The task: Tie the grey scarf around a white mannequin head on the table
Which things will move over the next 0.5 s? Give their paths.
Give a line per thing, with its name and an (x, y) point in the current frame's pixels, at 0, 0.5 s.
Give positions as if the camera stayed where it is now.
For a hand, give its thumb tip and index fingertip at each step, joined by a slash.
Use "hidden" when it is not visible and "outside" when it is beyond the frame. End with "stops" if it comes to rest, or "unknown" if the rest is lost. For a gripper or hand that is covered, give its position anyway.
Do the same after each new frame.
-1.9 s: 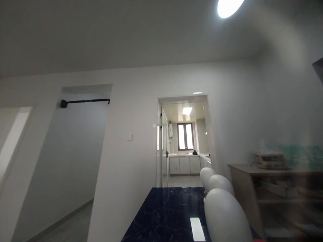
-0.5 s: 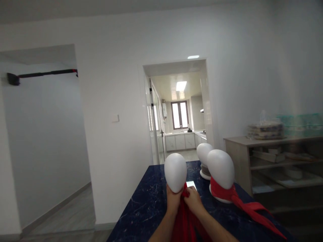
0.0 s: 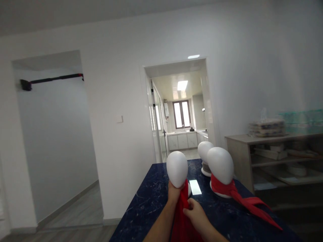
right hand: (185, 210)/(185, 208) (179, 205)/(179, 205)

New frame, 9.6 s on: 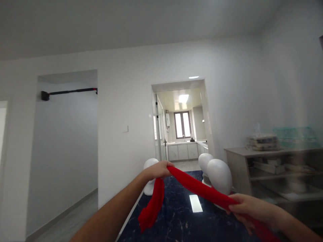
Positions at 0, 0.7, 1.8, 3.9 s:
bright red scarf: (194, 186) (186, 201) (173, 184) (182, 187)
coral red scarf: (224, 207) (224, 207) (224, 207) (224, 219)
left hand: (173, 177)/(172, 176) (189, 195)/(189, 186) (176, 195)/(171, 190) (216, 213)/(216, 210)

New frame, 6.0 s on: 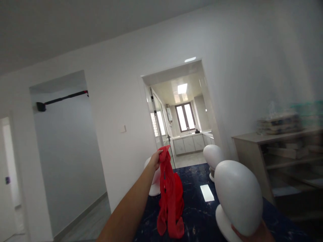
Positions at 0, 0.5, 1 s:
coral red scarf: (169, 192) (173, 194) (159, 207)
left hand: (166, 149)/(167, 149) (173, 200)/(164, 192) (141, 210)/(149, 208)

